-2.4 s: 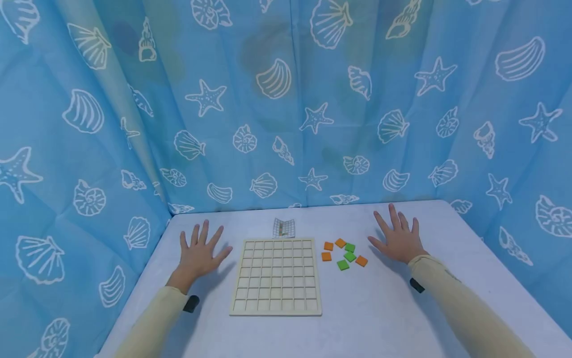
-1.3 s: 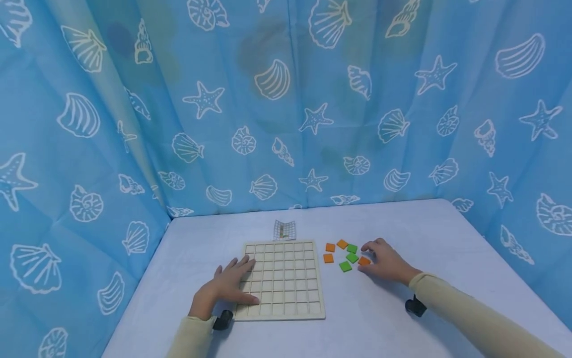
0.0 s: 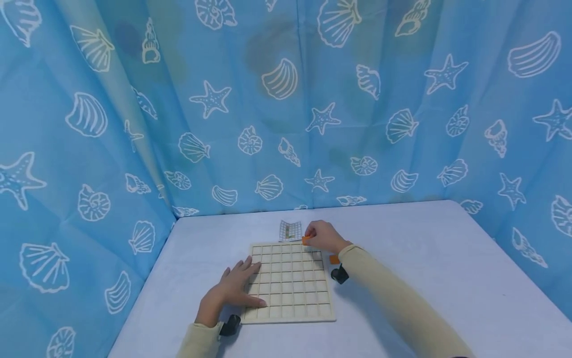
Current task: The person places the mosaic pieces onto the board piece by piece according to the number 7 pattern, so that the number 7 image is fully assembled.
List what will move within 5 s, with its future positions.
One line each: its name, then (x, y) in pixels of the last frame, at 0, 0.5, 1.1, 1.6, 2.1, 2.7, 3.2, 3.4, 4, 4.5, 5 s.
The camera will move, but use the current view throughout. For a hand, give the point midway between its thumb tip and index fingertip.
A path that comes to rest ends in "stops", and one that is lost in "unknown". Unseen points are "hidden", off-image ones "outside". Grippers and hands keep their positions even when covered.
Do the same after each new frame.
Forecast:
orange square tile: (307, 240) (278, 255) stops
green square tile: (352, 268) (352, 268) (352, 268) (352, 268) (352, 268) (352, 268) (351, 269) (353, 270) (323, 252) (288, 255) (279, 263)
right hand: (309, 237) (283, 250) (282, 255) (283, 250) (319, 250) (351, 266) (352, 269) (353, 269) (324, 251) (293, 251) (284, 259)

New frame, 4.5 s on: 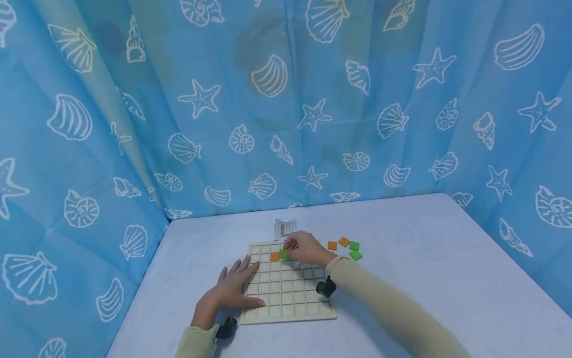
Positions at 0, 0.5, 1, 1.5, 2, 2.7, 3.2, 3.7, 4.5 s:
green square tile: (283, 254) (275, 262) stops
orange square tile: (330, 256) (330, 256) (330, 256) (330, 256) (330, 256) (330, 256) (331, 255) (329, 245) (283, 263)
right hand: (288, 249) (279, 257) (280, 262) (283, 259) (312, 246) (330, 251) (331, 253) (329, 245) (286, 258)

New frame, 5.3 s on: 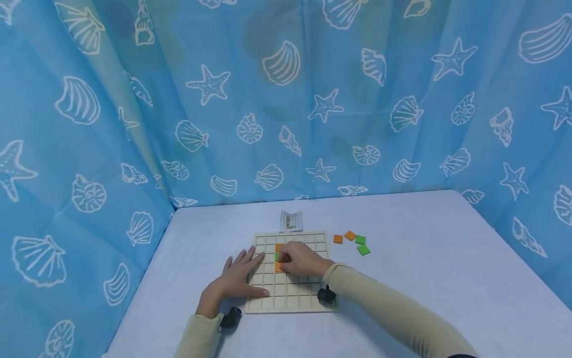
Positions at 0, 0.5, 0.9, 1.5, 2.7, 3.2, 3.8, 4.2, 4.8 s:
green square tile: (364, 250) (364, 250) (364, 250) hidden (363, 246) (335, 241) (289, 264) (280, 274) (280, 278)
right hand: (284, 262) (285, 263) (302, 250) (348, 242) (362, 245) (335, 238) (292, 260) (284, 268) (286, 273)

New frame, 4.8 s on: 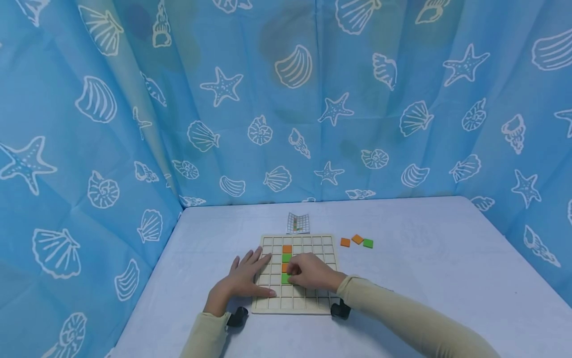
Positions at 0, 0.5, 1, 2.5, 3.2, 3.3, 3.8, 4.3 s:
orange square tile: (357, 239) (357, 239) (357, 239) (358, 237) (349, 222) (343, 223) (309, 244) (290, 286)
right hand: (292, 275) (295, 271) (310, 249) (358, 236) (348, 220) (342, 221) (310, 243) (293, 279)

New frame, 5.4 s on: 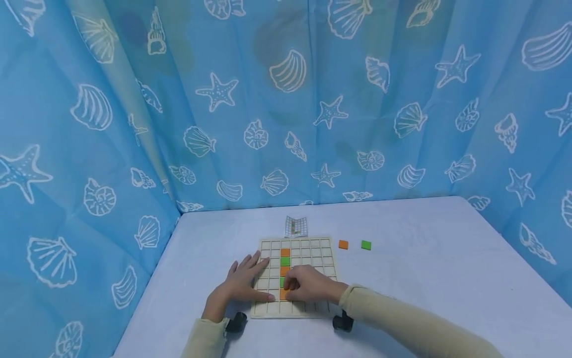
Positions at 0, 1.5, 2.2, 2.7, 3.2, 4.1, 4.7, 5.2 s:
green square tile: (366, 245) (366, 244) (368, 241) (354, 233) (314, 265) (296, 295) stops
right hand: (290, 291) (365, 242) (368, 239) (352, 231) (317, 262) (302, 288) (322, 247) (342, 242)

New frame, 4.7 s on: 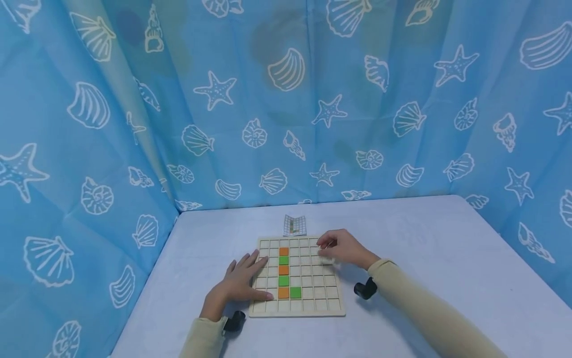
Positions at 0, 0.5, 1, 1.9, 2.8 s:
orange square tile: (342, 243) (342, 243) (342, 243) (320, 262) (306, 292)
right hand: (321, 246) (341, 240) (342, 240) (322, 259) (308, 284)

